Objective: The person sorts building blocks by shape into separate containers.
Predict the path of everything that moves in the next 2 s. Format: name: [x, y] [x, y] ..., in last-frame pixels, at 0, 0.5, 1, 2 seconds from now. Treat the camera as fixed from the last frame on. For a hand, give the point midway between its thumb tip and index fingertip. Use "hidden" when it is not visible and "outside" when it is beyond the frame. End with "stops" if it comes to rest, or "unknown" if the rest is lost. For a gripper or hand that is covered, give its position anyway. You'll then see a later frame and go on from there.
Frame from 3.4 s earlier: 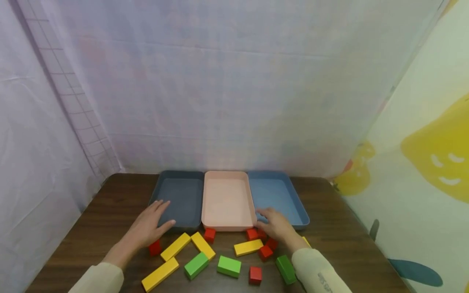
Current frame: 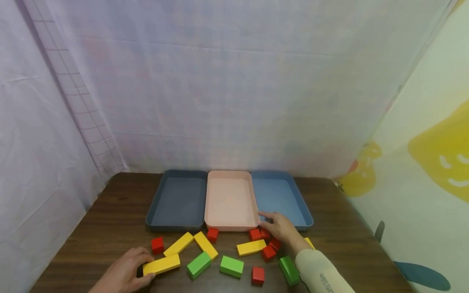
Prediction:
long yellow block: [162, 265] [162, 247] [167, 218] [178, 197]
left hand: [166, 267] [166, 250] [170, 221] [182, 198]

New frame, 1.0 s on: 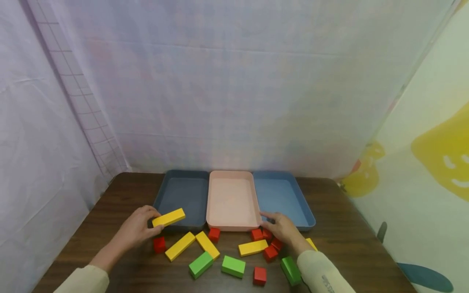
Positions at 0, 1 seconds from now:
long yellow block: [169, 218] [180, 197]
left hand: [171, 221] [184, 198]

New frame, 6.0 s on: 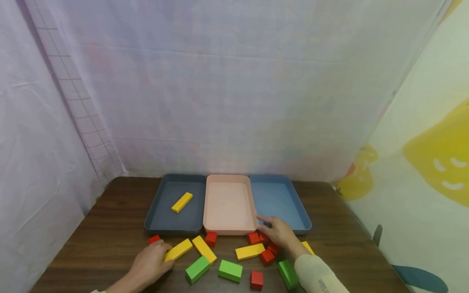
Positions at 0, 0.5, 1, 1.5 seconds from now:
long yellow block: [178, 250] [176, 243] [169, 212] [168, 194]
left hand: [182, 255] [180, 245] [175, 215] [174, 196]

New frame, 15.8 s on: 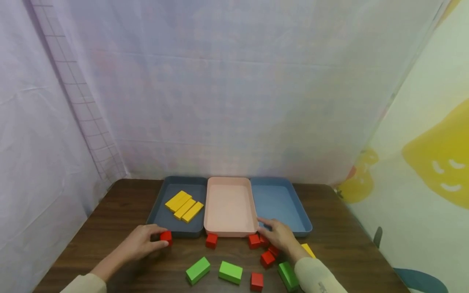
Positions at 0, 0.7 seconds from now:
red cube: [166, 238] [208, 206]
left hand: [178, 234] [218, 206]

